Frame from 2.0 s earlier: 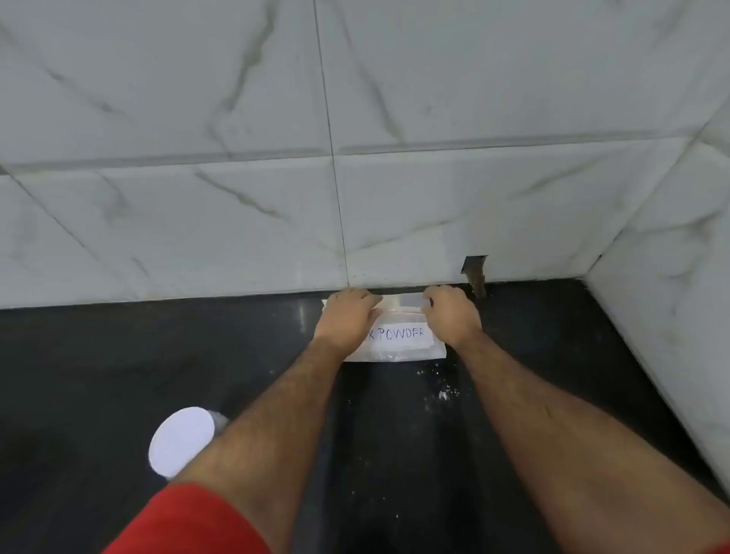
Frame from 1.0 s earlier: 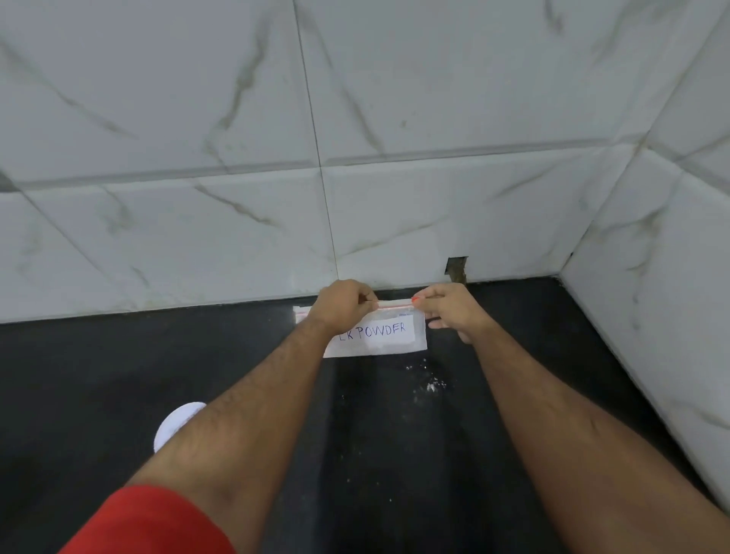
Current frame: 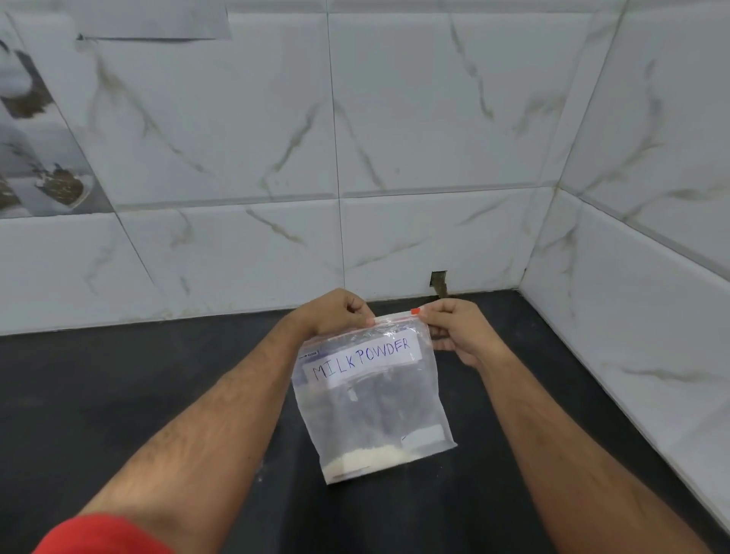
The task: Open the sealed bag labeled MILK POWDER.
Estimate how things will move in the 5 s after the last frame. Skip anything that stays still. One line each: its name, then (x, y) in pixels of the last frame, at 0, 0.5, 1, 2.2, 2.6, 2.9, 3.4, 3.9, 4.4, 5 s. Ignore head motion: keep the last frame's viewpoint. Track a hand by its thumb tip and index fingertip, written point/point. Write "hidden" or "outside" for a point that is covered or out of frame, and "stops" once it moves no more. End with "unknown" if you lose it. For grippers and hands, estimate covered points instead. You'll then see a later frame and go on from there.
clear zip bag labeled MILK POWDER: (372, 397) (384, 400) (386, 397) (389, 393) (387, 395) (391, 392) (401, 390) (392, 349) (407, 346) (417, 348)
left hand: (373, 321)/(370, 328) (416, 315)/(414, 321) (418, 312)/(417, 319) (397, 316)/(396, 323) (373, 319)/(374, 325) (358, 318)/(358, 325) (339, 320)/(338, 326) (330, 279)/(318, 274) (373, 283)/(372, 306) (391, 291)/(389, 306)
right hand: (417, 315)/(417, 316) (425, 317)/(426, 319) (423, 314)/(422, 319) (408, 321)/(410, 329) (414, 321)/(414, 328) (425, 320)/(426, 327) (435, 320)/(436, 324) (422, 296)/(422, 301) (419, 309)/(417, 314) (431, 314)/(430, 318)

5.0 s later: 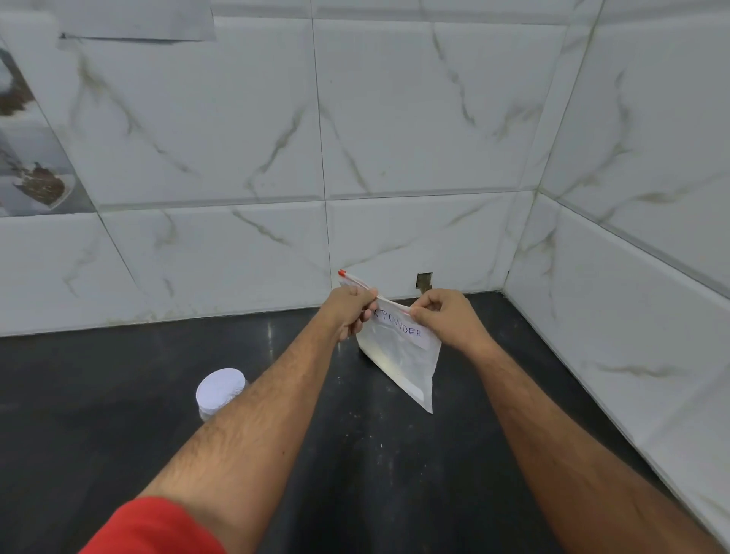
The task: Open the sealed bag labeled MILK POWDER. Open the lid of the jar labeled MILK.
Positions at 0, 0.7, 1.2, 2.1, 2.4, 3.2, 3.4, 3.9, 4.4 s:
clear zip bag labeled MILK POWDER: (399, 345) (398, 356) (404, 338) (432, 354) (433, 354) (422, 351) stops
left hand: (375, 290)/(373, 306) (382, 299)/(376, 307) (356, 288)/(348, 291) (400, 311)/(390, 324) (408, 313)/(394, 327) (362, 302)/(351, 307) (301, 309)/(293, 310) (187, 392)/(185, 388) (227, 424)/(220, 388)
right hand: (414, 313)/(412, 317) (411, 309)/(415, 310) (453, 293)/(446, 298) (470, 315)/(466, 314) (462, 317)/(461, 320) (391, 270)/(395, 253) (340, 290)/(344, 277) (261, 406)/(270, 367) (246, 431)/(255, 385)

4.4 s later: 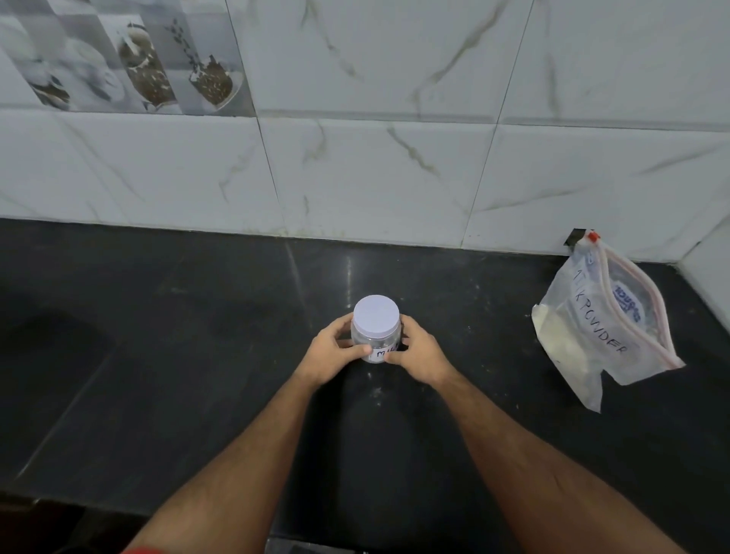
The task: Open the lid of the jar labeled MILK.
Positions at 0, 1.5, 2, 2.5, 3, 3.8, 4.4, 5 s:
clear jar labeled MILK: (376, 345) (512, 346) (498, 340) (494, 340) (493, 337) (496, 341) (509, 338) (517, 336)
white round jar lid: (375, 314) (514, 291) (496, 295) (489, 294) (485, 298) (495, 298) (505, 295) (511, 293)
left hand: (371, 351)/(362, 315) (515, 287)/(513, 279) (499, 274)/(501, 278) (494, 299)/(485, 269) (467, 298)/(463, 270) (503, 299)/(496, 263) (511, 301)/(500, 259) (512, 298)/(501, 255)
right hand: (382, 360)/(390, 318) (484, 334)/(481, 307) (457, 338)/(479, 299) (452, 342)/(481, 300) (454, 346)/(483, 302) (458, 351)/(492, 301) (469, 347)/(503, 298) (473, 346)/(508, 297)

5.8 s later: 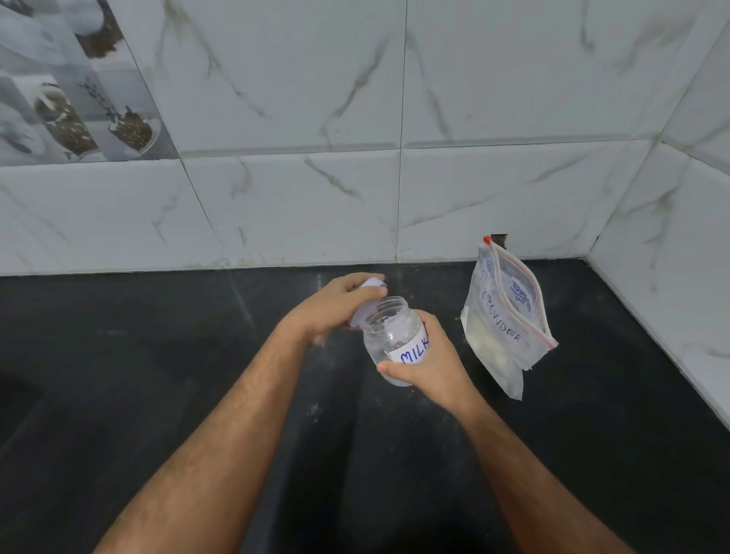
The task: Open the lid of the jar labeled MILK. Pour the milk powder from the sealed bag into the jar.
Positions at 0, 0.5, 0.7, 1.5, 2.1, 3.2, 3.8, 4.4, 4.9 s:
clear zip bag labeled MILK POWDER: (505, 316) (505, 316) (505, 316) (505, 316) (505, 316) (505, 316) (511, 319) (496, 310) (498, 301)
clear jar labeled MILK: (396, 342) (383, 354) (378, 360) (367, 371) (326, 344) (353, 342) stops
white round jar lid: (370, 297) (300, 355) (294, 364) (295, 371) hidden (291, 372) stops
left hand: (388, 289)/(390, 284) (303, 357)/(300, 351) (295, 368)/(291, 358) (299, 363)/(296, 344) (309, 362)/(317, 334) (459, 264)/(457, 256) (504, 274)/(489, 270) (444, 258)/(457, 257) (446, 262)/(451, 263)
right hand: (372, 364)/(401, 314) (368, 380)/(390, 331) (366, 388)/(387, 340) (354, 399)/(379, 354) (320, 373)/(344, 330) (525, 242)/(516, 242) (532, 285)/(529, 287) (545, 255)/(540, 264) (545, 247)/(531, 250)

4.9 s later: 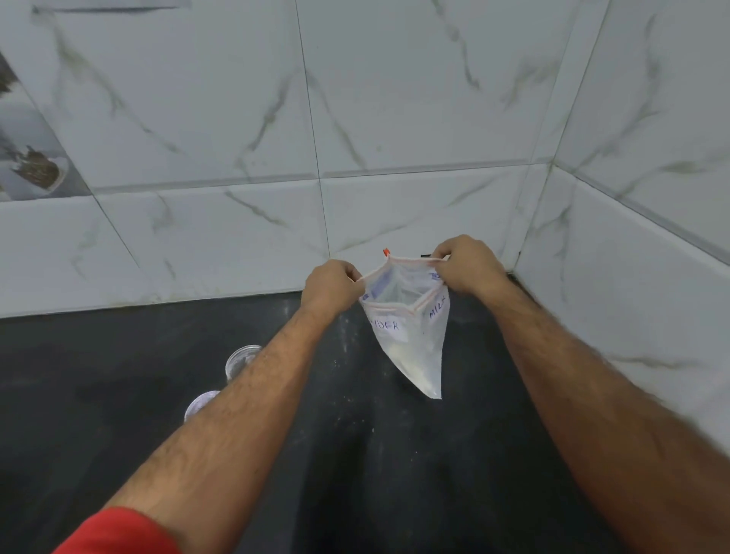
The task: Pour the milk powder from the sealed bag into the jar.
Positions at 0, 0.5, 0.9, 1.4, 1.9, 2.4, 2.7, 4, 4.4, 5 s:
clear zip bag labeled MILK POWDER: (408, 322) (420, 348) (421, 350) (416, 354) (411, 353) (376, 305) (368, 290) (360, 291) (354, 296) (376, 287)
left hand: (355, 287)/(361, 288) (387, 317)/(373, 288) (374, 328)/(382, 318) (416, 358)/(391, 333) (372, 323)/(367, 333) (346, 246)/(356, 244) (334, 232)/(336, 231) (301, 279)/(302, 275) (298, 288)/(296, 282) (320, 259)/(318, 267)
right hand: (445, 267)/(433, 271) (422, 296)/(410, 299) (444, 286)/(423, 286) (421, 280)/(409, 292) (422, 294)/(406, 304) (430, 302)/(431, 312) (401, 297)/(387, 294) (411, 258)/(413, 254) (413, 249)/(410, 251) (438, 258)/(432, 256)

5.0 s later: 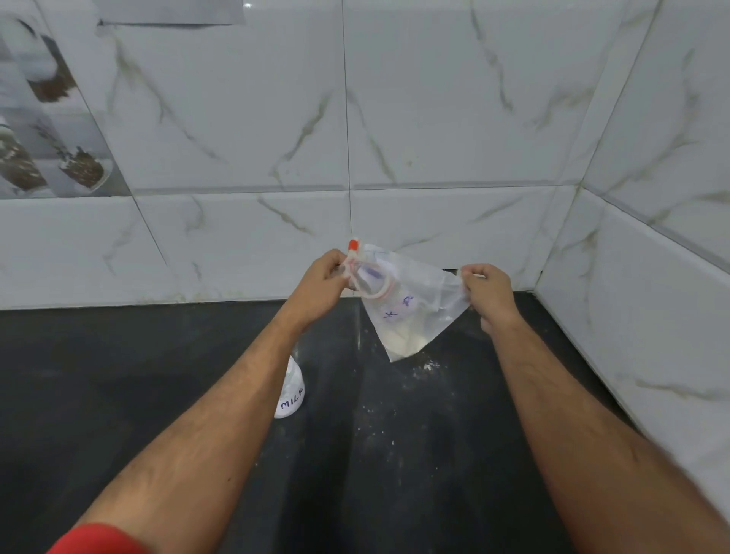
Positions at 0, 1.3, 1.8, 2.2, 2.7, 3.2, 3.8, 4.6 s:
clear zip bag labeled MILK POWDER: (405, 299) (354, 290) (321, 305) (304, 306) (283, 310) (267, 311) stops
left hand: (353, 269)/(351, 276) (302, 280)/(305, 290) (269, 341)/(262, 345) (263, 348)/(255, 359) (260, 358)/(260, 360) (262, 359)/(261, 336) (261, 364)/(262, 345) (260, 359)/(263, 349)
right hand: (466, 274)/(460, 271) (429, 289)/(390, 281) (369, 270)/(365, 271) (336, 263)/(351, 267) (301, 263)/(322, 255) (265, 262)/(296, 242) (345, 260)/(311, 257) (333, 277)/(295, 282)

